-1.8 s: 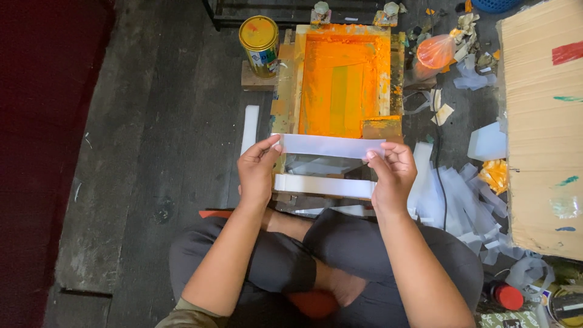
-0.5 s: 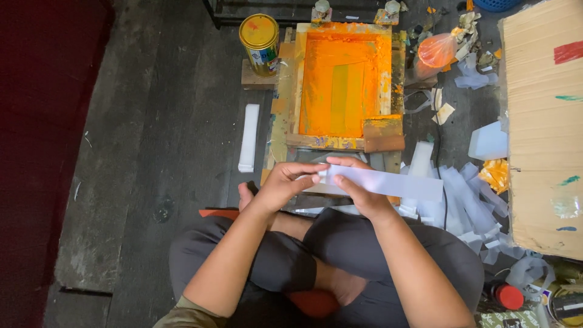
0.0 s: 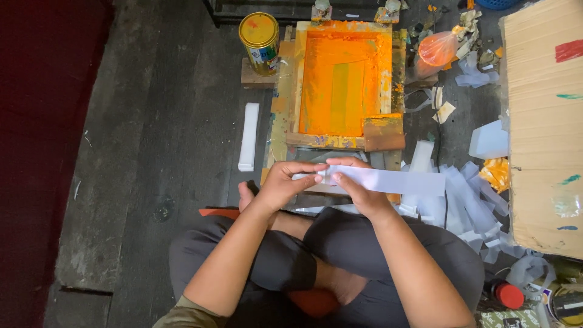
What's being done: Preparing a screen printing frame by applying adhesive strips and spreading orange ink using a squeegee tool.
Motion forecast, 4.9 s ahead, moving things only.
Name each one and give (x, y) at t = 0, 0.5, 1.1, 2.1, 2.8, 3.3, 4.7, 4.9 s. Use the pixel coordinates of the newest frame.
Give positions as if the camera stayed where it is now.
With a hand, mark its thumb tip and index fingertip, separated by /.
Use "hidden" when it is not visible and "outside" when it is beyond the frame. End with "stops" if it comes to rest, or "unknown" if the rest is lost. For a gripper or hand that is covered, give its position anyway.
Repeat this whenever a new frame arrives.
translucent white plastic strip: (383, 180) (364, 174) (328, 161) (303, 151) (290, 159) (284, 174) (317, 150) (318, 150)
left hand: (323, 182)/(324, 167) (310, 165)/(306, 152) (278, 143)/(274, 136) (252, 137)/(240, 128) (288, 155)/(299, 135) (324, 181)/(322, 172) (271, 140)/(279, 139) (276, 142)/(279, 138)
right hand: (336, 175)/(330, 163) (342, 170)/(338, 155) (345, 166)/(343, 152) (347, 162)/(345, 154) (341, 168)/(338, 159) (327, 180)/(326, 170) (356, 158)/(359, 155) (353, 165)/(354, 165)

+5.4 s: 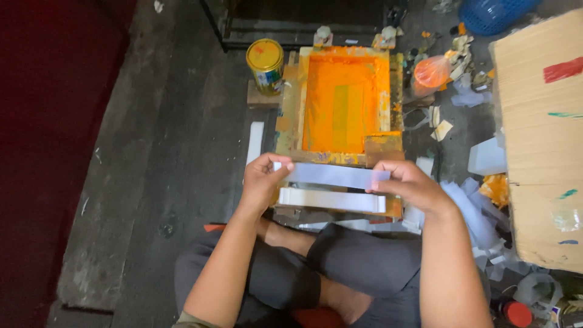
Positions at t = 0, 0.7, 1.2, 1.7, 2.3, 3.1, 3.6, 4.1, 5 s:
translucent white plastic strip: (332, 175) (347, 163) (329, 186) (326, 202) (332, 140) (332, 127) (335, 128) stops
wooden screen printing frame with orange ink: (344, 104) (344, 104) (344, 104) (343, 101) (345, 70) stops
wooden squeegee: (383, 149) (383, 149) (379, 147) (377, 145) (406, 86) stops
left hand: (291, 168)/(287, 160) (329, 212)/(331, 196) (312, 217)/(317, 201) (303, 229)/(311, 212) (321, 164)/(323, 151) (338, 174)/(330, 155) (345, 181)/(334, 159) (346, 186)/(335, 160) (349, 189)/(341, 164)
right hand: (370, 186)/(370, 187) (363, 128)/(362, 131) (365, 170)/(355, 131) (362, 164)/(357, 140) (375, 109)/(369, 100) (375, 112)/(364, 104) stops

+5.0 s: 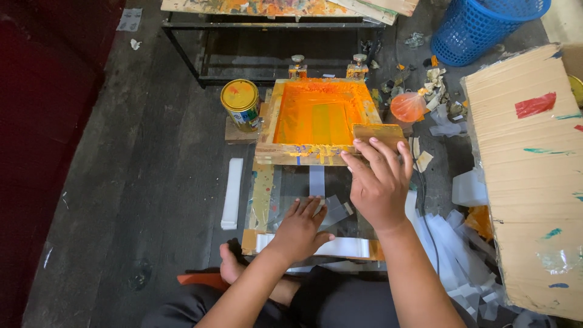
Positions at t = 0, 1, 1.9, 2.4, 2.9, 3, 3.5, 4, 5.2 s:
wooden screen printing frame with orange ink: (322, 116) (321, 118) (320, 120) (319, 122) (319, 129) (319, 131) (321, 137) (322, 139) (323, 141)
wooden squeegee: (378, 137) (377, 140) (374, 143) (373, 146) (368, 162) (368, 166) (366, 178) (367, 181) (359, 189)
left hand: (334, 235)/(325, 208) (313, 200)/(299, 170) (312, 198)/(296, 169) (310, 197)/(295, 169) (308, 194)/(291, 165) (307, 193)/(292, 163) (307, 197)/(292, 166) (303, 201)/(293, 170) (299, 209)/(299, 184)
right hand: (351, 161)/(342, 155) (352, 163)/(339, 158) (348, 168)/(340, 160) (344, 175)/(347, 154) (347, 190)/(346, 158) (347, 193)/(347, 158) (344, 202)/(343, 160) (345, 206)/(342, 165) (357, 201)/(343, 173)

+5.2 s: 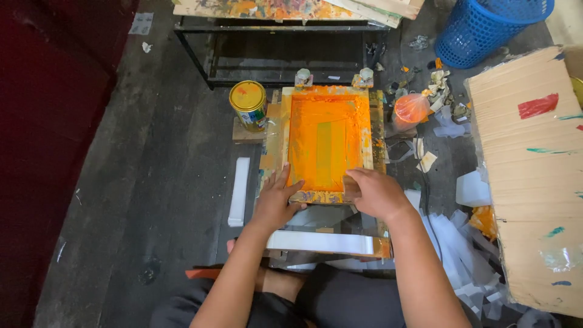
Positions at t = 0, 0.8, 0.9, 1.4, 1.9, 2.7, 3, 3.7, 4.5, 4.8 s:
wooden squeegee: (363, 187) (335, 138) (335, 141) (329, 181) (332, 146) (327, 178) (328, 140) (324, 179) (330, 156) (325, 178)
left hand: (305, 207)/(304, 182) (314, 207)/(298, 165) (315, 208)/(298, 165) (310, 206)/(294, 167) (312, 212)/(293, 171) (308, 207)/(290, 168) (312, 206)/(292, 166) stops
right hand: (360, 199)/(347, 172) (333, 147)/(323, 130) (332, 152)/(323, 134) (327, 187)/(318, 179) (331, 156)/(320, 137) (330, 183)/(314, 175) (328, 150)/(315, 135) (327, 183)/(316, 177) (329, 163)/(320, 145) (331, 180)/(324, 182)

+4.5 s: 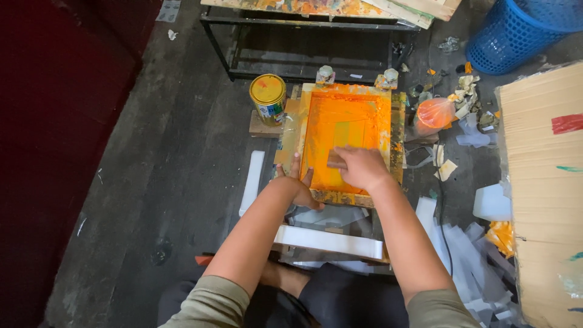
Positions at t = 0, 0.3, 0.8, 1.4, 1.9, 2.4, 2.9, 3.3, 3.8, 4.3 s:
wooden squeegee: (345, 160) (339, 183) (345, 148) (342, 167) (341, 159) (346, 162) (338, 180) (346, 150) (340, 176) (347, 151)
left hand: (323, 210)/(309, 169) (320, 207)/(310, 167) (323, 210)/(308, 169) (324, 208)/(308, 168) (323, 209)/(308, 169) (323, 209)/(309, 169) (323, 209)/(308, 169) (325, 215)/(308, 171) (325, 206)/(308, 167) (325, 193)/(308, 167)
right hand: (344, 168)/(336, 149) (344, 185)/(336, 187) (348, 155)/(337, 139) (343, 174)/(333, 157) (344, 163)/(334, 155) (346, 172)/(335, 147) (345, 182)/(336, 180) (348, 159)/(339, 140) (341, 184)/(332, 170) (349, 159)/(341, 148)

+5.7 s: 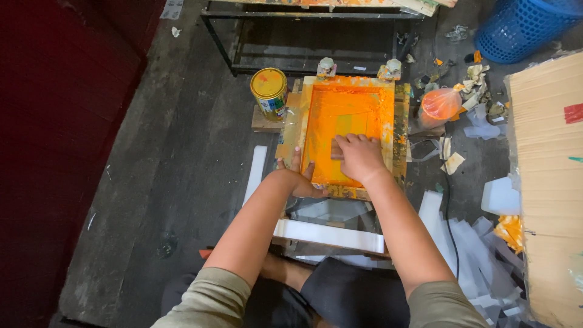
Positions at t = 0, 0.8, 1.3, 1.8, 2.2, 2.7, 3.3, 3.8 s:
wooden squeegee: (348, 149) (346, 146) (345, 160) (343, 149) (346, 145) (340, 180) (347, 143) (342, 173)
right hand: (347, 158)/(337, 138) (346, 154)/(340, 141) (348, 167)/(339, 147) (341, 154)/(342, 154) (347, 155)/(338, 133) (345, 185)/(335, 179) (346, 153)/(337, 130) (342, 179)/(333, 169)

